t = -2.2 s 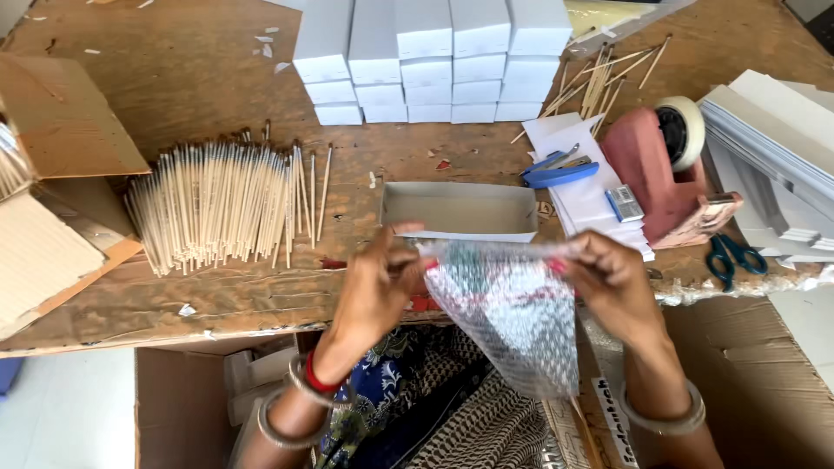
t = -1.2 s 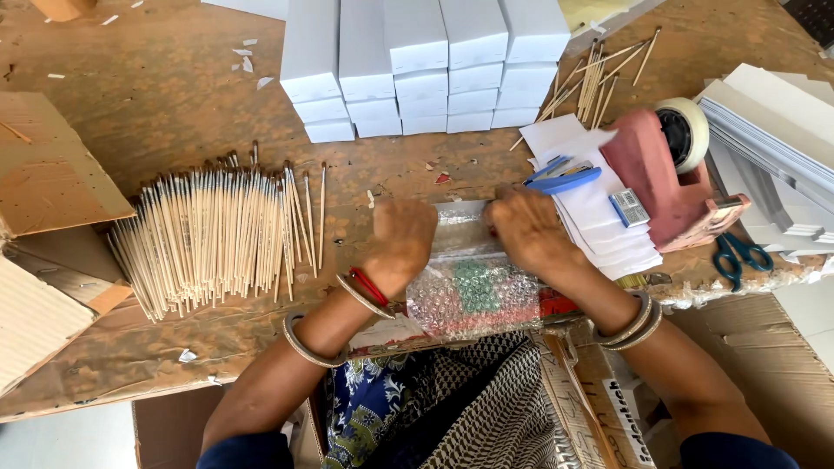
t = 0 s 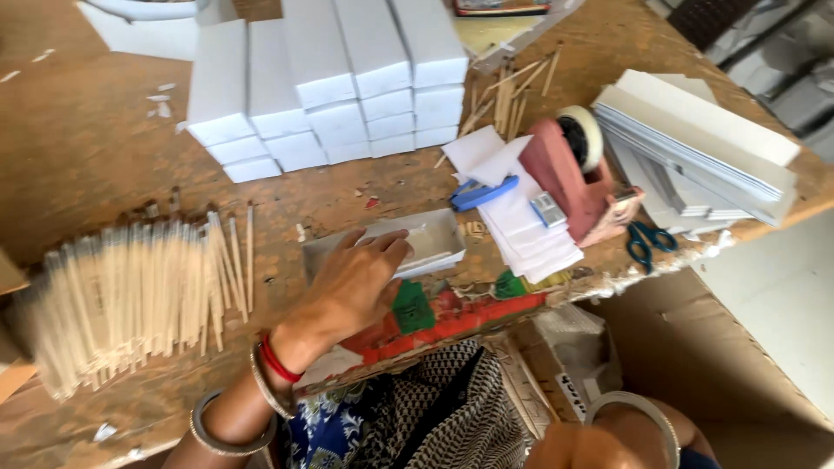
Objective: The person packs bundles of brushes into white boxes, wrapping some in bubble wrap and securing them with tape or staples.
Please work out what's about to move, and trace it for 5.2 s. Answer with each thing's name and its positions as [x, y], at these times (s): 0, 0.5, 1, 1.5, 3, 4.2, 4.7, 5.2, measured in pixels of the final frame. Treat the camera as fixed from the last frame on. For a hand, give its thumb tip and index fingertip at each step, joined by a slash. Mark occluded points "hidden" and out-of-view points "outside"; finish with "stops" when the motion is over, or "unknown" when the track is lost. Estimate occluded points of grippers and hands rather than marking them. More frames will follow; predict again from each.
bubble wrap sheet: [420, 241] [379, 259] [379, 259] [379, 259] hidden hidden hidden hidden
white paper slip: [521, 221] [521, 221] [545, 232] [570, 219] [379, 251] [385, 249] [337, 292] [337, 292]
small blue staple box: [546, 208] [546, 208] [546, 208] [546, 208] [546, 208] [403, 246] [372, 275] [372, 275]
blue stapler: [483, 193] [483, 193] [489, 200] [502, 197] [486, 212] stops
bundle of wooden paintbrushes: [189, 287] [189, 287] [189, 287] [189, 287] [189, 287] [189, 287] [164, 271] [137, 255]
left hand: [392, 287]/[403, 252] [476, 252]/[486, 242] [503, 257]/[516, 238] [537, 201]/[523, 152] [341, 247]/[343, 244] [393, 260]/[387, 241] [168, 221]/[94, 237] [162, 243]/[114, 227]
right hand: outside [523, 215]/[521, 209] [529, 203]/[533, 201] [537, 178]/[545, 180] [437, 232]/[429, 230] [427, 250]/[407, 202] [468, 302]/[466, 293] [461, 303]/[458, 294]

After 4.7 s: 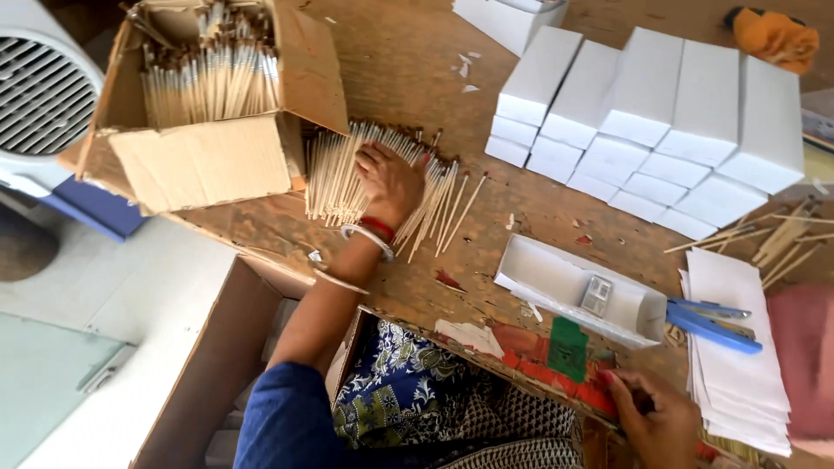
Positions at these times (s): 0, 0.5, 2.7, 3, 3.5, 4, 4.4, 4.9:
bundle of wooden paintbrushes: [410, 189] [393, 167] [500, 446] [507, 441] [517, 446] stops
left hand: [424, 157]/[377, 140] [400, 170]/[385, 141] [475, 421]/[482, 424] [478, 421]/[482, 415] [465, 391]/[473, 409] [457, 380]/[467, 402] [459, 382]/[472, 404] [494, 402]/[494, 417]

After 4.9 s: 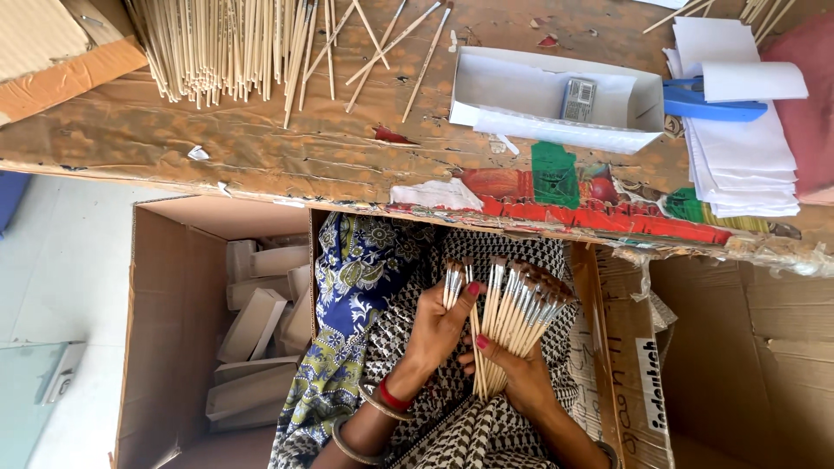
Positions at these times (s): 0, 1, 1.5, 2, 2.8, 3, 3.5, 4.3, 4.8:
bundle of wooden paintbrushes: [506, 323] [481, 315] stops
left hand: [472, 289]/[476, 303] [456, 273]/[464, 289] [460, 269]/[463, 285] [472, 278]/[475, 286] [484, 287]/[475, 278] [488, 294]/[483, 284] [486, 292]/[478, 285] [503, 300]/[501, 285] [503, 294]/[501, 274]
right hand: [483, 339]/[479, 327] [487, 339]/[479, 334] [490, 338]/[485, 324] [492, 335]/[485, 326] [487, 339]/[477, 338] [486, 341]/[477, 328] [487, 340]/[479, 323] [501, 340]/[482, 342] [498, 336]/[486, 331]

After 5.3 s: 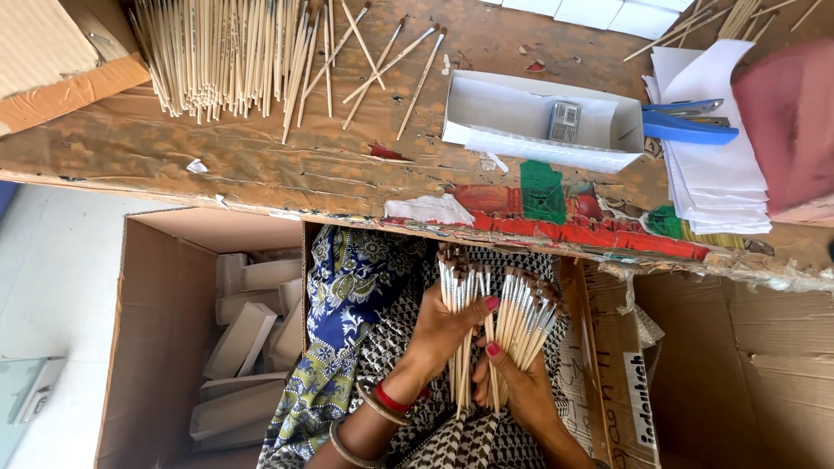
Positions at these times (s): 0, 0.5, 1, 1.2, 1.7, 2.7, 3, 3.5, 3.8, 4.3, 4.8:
bundle of wooden paintbrushes: [469, 326] [467, 323] [460, 329] [468, 330] [470, 335] [437, 325] [425, 323] [446, 328] [439, 327] [424, 342] [230, 244]
left hand: [496, 303]/[490, 298] [490, 301]/[487, 292] [485, 304]/[479, 293] [491, 306]/[484, 284] [497, 311]/[489, 289] [463, 311]/[449, 298] [450, 309]/[442, 284] [476, 321]/[468, 291] [471, 316]/[463, 289] [453, 343]/[441, 314] [277, 223]/[256, 196]
right hand: [494, 346]/[480, 339] [497, 347]/[481, 350] [497, 354]/[483, 353] [494, 354]/[482, 360] [493, 353]/[480, 360] [486, 361]/[462, 372] [490, 355]/[468, 384] [488, 354]/[473, 392] [484, 357]/[471, 398] [485, 296]/[477, 291] [366, 72]/[365, 20]

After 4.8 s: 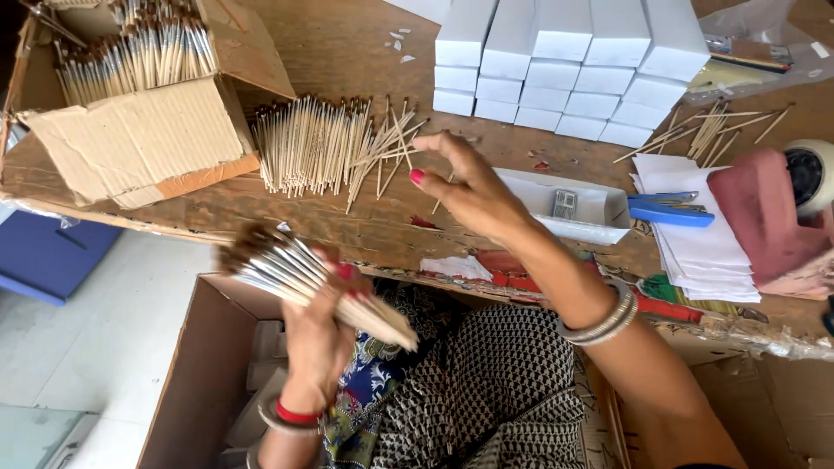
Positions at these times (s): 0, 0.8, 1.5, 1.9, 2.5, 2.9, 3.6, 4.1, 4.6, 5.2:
small blue staple box: [564, 205] [569, 208] [463, 139] [582, 179] [733, 241] stops
bundle of wooden paintbrushes: [319, 289] [648, 159] [540, 200] [556, 202] stops
bundle of wooden paintbrushes: [332, 146] [332, 146] [332, 146] [332, 146] [365, 164] [334, 141] [344, 151] [370, 60] [356, 122] [551, 288]
left hand: [350, 277]/[337, 258] [578, 220]/[555, 197] [470, 157]/[438, 118] [545, 166]/[539, 138] [457, 169]/[431, 138] [353, 147]/[324, 124] [353, 142]/[339, 139] [366, 96]/[349, 77] [385, 134]/[384, 124] [532, 346]/[549, 322]
right hand: [417, 179]/[417, 147] [598, 171]/[613, 159] [533, 216]/[539, 180] [593, 185]/[587, 163] [633, 255]/[633, 239] [591, 296]/[590, 282] [587, 302]/[587, 290] [582, 301]/[582, 292] [579, 302]/[578, 290] [506, 314]/[506, 268]

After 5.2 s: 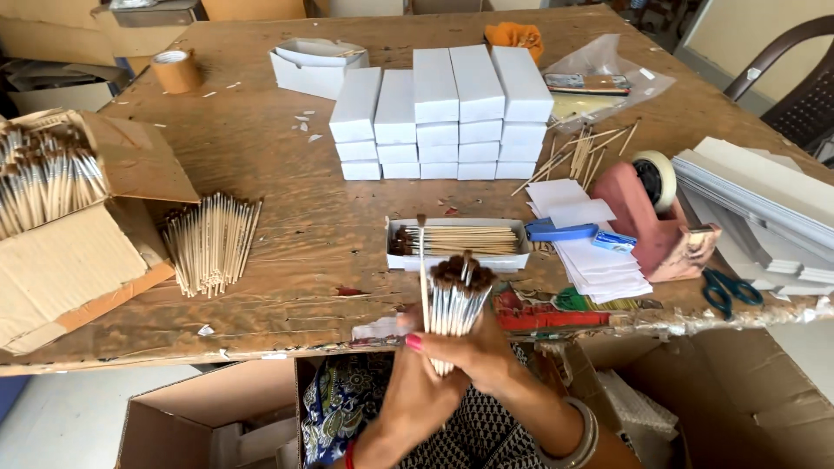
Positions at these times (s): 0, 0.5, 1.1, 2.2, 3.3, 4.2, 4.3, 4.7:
bundle of wooden paintbrushes: [452, 310] [464, 458] [474, 458] [471, 430] [479, 405] [479, 410] stops
left hand: [459, 366]/[468, 339] [434, 360]/[448, 338] [426, 401]/[476, 367] [444, 428]/[447, 419] [432, 380]/[439, 392] [436, 382]/[445, 394] [421, 382]/[433, 400] [430, 384]/[438, 393]
right hand: [425, 343]/[419, 299] outside/[439, 439] outside/[449, 438] outside/[454, 454] [459, 441]/[456, 430] [461, 444]/[458, 437] [462, 442]/[458, 439] [459, 441]/[456, 432]

